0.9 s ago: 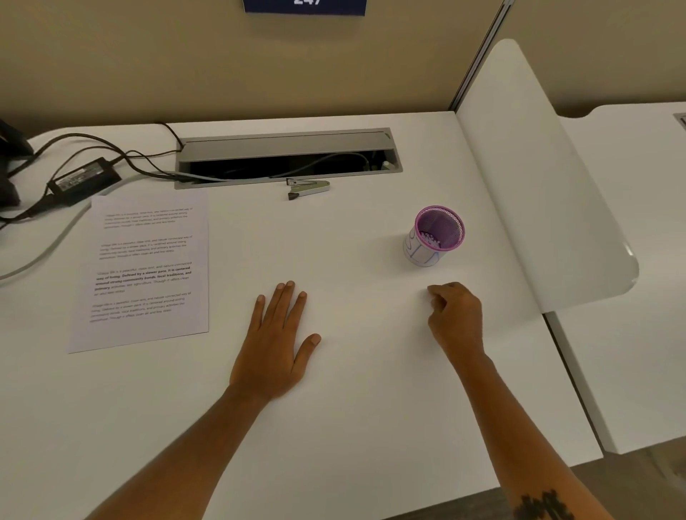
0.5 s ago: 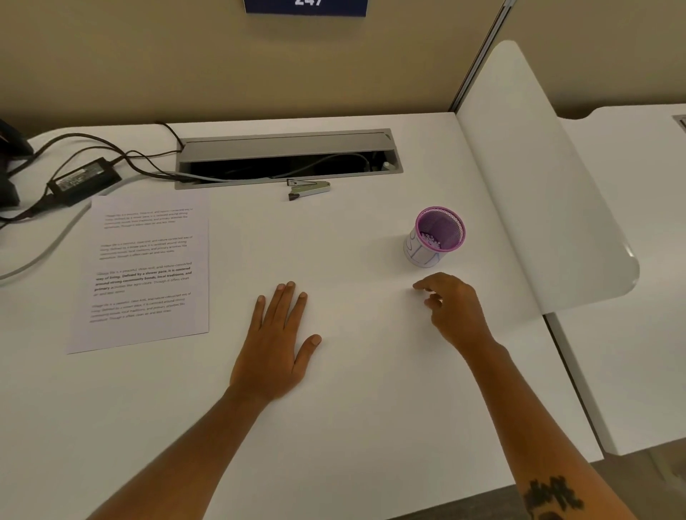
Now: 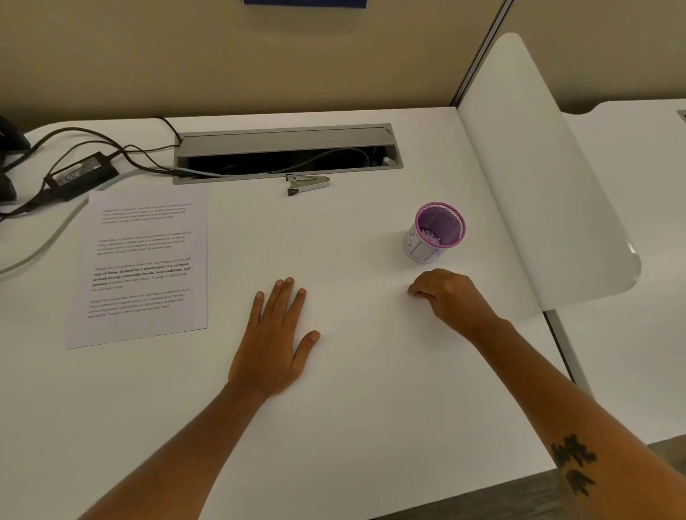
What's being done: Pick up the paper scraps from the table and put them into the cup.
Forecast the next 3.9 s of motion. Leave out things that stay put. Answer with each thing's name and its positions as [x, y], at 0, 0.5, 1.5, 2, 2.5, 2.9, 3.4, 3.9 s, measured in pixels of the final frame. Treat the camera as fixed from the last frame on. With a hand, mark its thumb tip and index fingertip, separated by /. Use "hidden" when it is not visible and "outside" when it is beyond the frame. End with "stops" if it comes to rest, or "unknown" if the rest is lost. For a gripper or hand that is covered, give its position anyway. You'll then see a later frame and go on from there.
tiny white paper scrap: [412, 293] [417, 288] [445, 217] hidden hidden hidden hidden hidden
tiny white paper scrap: hidden hidden [432, 291] [432, 291] hidden hidden hidden [410, 289]
right hand: [427, 294]/[413, 290] [438, 305]/[420, 290] [453, 219]/[449, 213] [459, 221]/[458, 211] [444, 303]/[436, 284] [436, 295]/[428, 284] [424, 295]/[415, 285] [433, 308]/[415, 295]

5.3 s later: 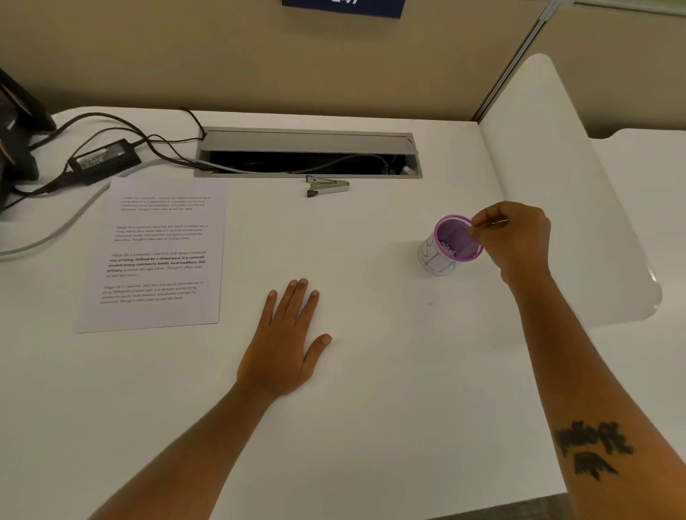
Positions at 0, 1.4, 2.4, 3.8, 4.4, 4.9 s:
tiny white paper scrap: [431, 305] hidden [419, 303] [469, 226] hidden hidden
right hand: [477, 232]/[474, 224] [424, 302]/[430, 301] [429, 307]/[425, 310] [472, 228]/[470, 222] [479, 227]/[475, 223] [488, 239]/[476, 231]

